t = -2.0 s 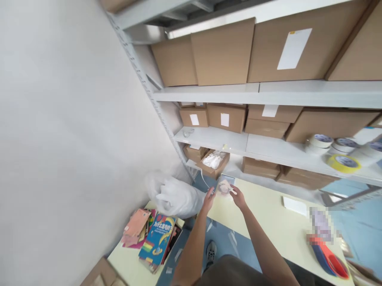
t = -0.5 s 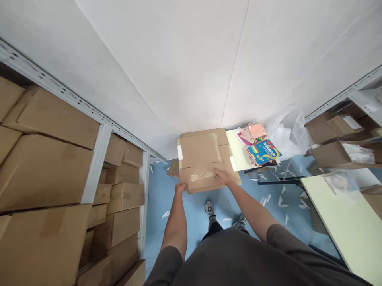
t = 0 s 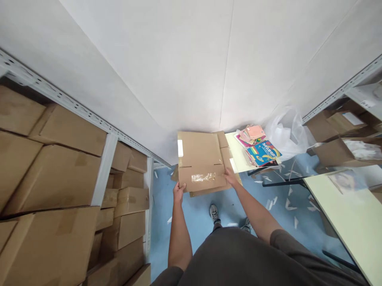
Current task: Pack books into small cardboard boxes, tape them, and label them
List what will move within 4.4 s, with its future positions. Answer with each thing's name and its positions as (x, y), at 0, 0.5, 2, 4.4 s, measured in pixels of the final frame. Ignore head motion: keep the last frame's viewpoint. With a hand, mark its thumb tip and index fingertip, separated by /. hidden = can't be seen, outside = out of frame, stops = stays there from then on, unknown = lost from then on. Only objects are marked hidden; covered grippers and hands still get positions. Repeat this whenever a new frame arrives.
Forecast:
small brown cardboard box: (201, 161) (235, 136) outside outside
left hand: (186, 182)/(184, 181) (210, 162)/(205, 153) (331, 174)/(332, 171) outside
right hand: (221, 173)/(222, 168) (256, 156)/(257, 153) outside outside

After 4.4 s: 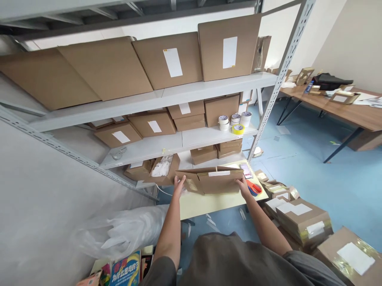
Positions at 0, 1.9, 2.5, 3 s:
small brown cardboard box: (210, 180) (211, 181) (211, 185) (210, 190)
left hand: (185, 175)/(181, 173) (195, 178)/(190, 173) (197, 181)/(191, 178) (197, 184)/(192, 179)

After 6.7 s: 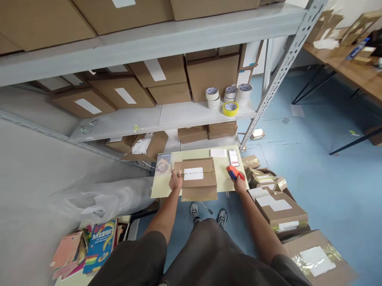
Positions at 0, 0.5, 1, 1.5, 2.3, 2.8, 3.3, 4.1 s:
small brown cardboard box: (196, 176) (197, 179) (193, 181) (191, 183) (191, 183) (191, 183) (191, 183) (194, 179)
orange and blue tape dispenser: (235, 173) (192, 172) (194, 173) (194, 174) (199, 171) (202, 171) (202, 172) (226, 169)
left hand: (179, 171)/(174, 170) (180, 172)/(176, 170) (180, 172)/(174, 164) (178, 168)/(180, 167) (168, 169)/(170, 169) (166, 177)/(168, 175) (177, 175)/(176, 176) (182, 171)/(179, 170)
right hand: (233, 178)/(234, 175) (193, 176)/(196, 175) (192, 176)/(198, 176) (191, 178)/(195, 176) (198, 174)/(207, 174) (200, 174)/(207, 173) (201, 174)/(207, 173) (226, 172)/(232, 171)

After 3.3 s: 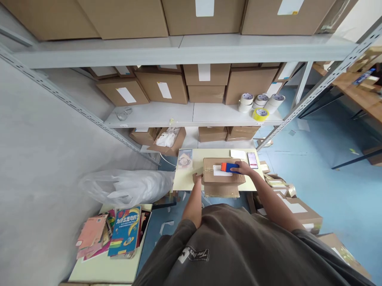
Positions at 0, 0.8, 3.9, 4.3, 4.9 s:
small brown cardboard box: (223, 175) (224, 173) (215, 160) (220, 158) (221, 157)
orange and blue tape dispenser: (230, 168) (254, 168) (257, 182) stops
left hand: (202, 169)/(198, 170) (208, 165)/(204, 165) (203, 164)/(198, 160) (210, 170)/(200, 161) (219, 161)/(219, 156)
right hand: (230, 169)/(235, 169) (253, 169)/(258, 169) unknown

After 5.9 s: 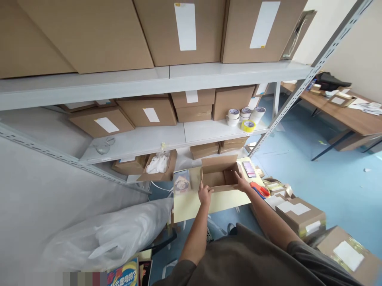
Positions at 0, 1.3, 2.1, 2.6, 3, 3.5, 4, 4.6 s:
plastic-wrapped book: (182, 182) (182, 182) (186, 183) (184, 186) (182, 175) (212, 169) (217, 173) (216, 183)
small brown cardboard box: (220, 176) (229, 180) (229, 180) (229, 180) (229, 180) (229, 180) (229, 180) (227, 183)
left hand: (212, 191)/(210, 190) (216, 195)/(209, 186) (182, 189)/(177, 185) (175, 191)/(174, 186) (172, 183)/(168, 174) (207, 173)/(205, 168) (231, 179)/(229, 181) (206, 181)/(199, 175)
right hand: (234, 187)/(234, 172) (213, 170)/(212, 166) (190, 184)/(194, 182) (186, 187)/(187, 187) (184, 179)/(186, 175) (223, 173)/(223, 167) (229, 169)/(223, 166) (231, 168)/(226, 160)

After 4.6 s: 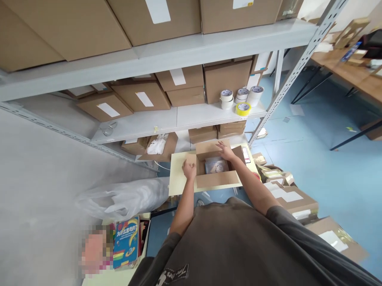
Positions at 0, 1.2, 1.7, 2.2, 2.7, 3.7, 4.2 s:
small brown cardboard box: (215, 167) (204, 166) (201, 163) (202, 160) (203, 166) (208, 166) (208, 166)
orange and blue tape dispenser: (257, 176) (257, 176) (257, 176) (257, 176) (257, 176) (248, 172) (250, 171)
left hand: (193, 164)/(188, 158) (192, 189)/(192, 172) (187, 176)/(186, 168) (190, 163)/(181, 151) (188, 158)/(186, 154) (196, 161)/(192, 160) (196, 161)/(191, 160)
right hand: (219, 152)/(215, 145) (214, 177)/(214, 167) (221, 169)/(219, 168) (218, 168)/(227, 163) (218, 169)/(230, 160) (249, 174)/(251, 172) (247, 172)/(248, 172)

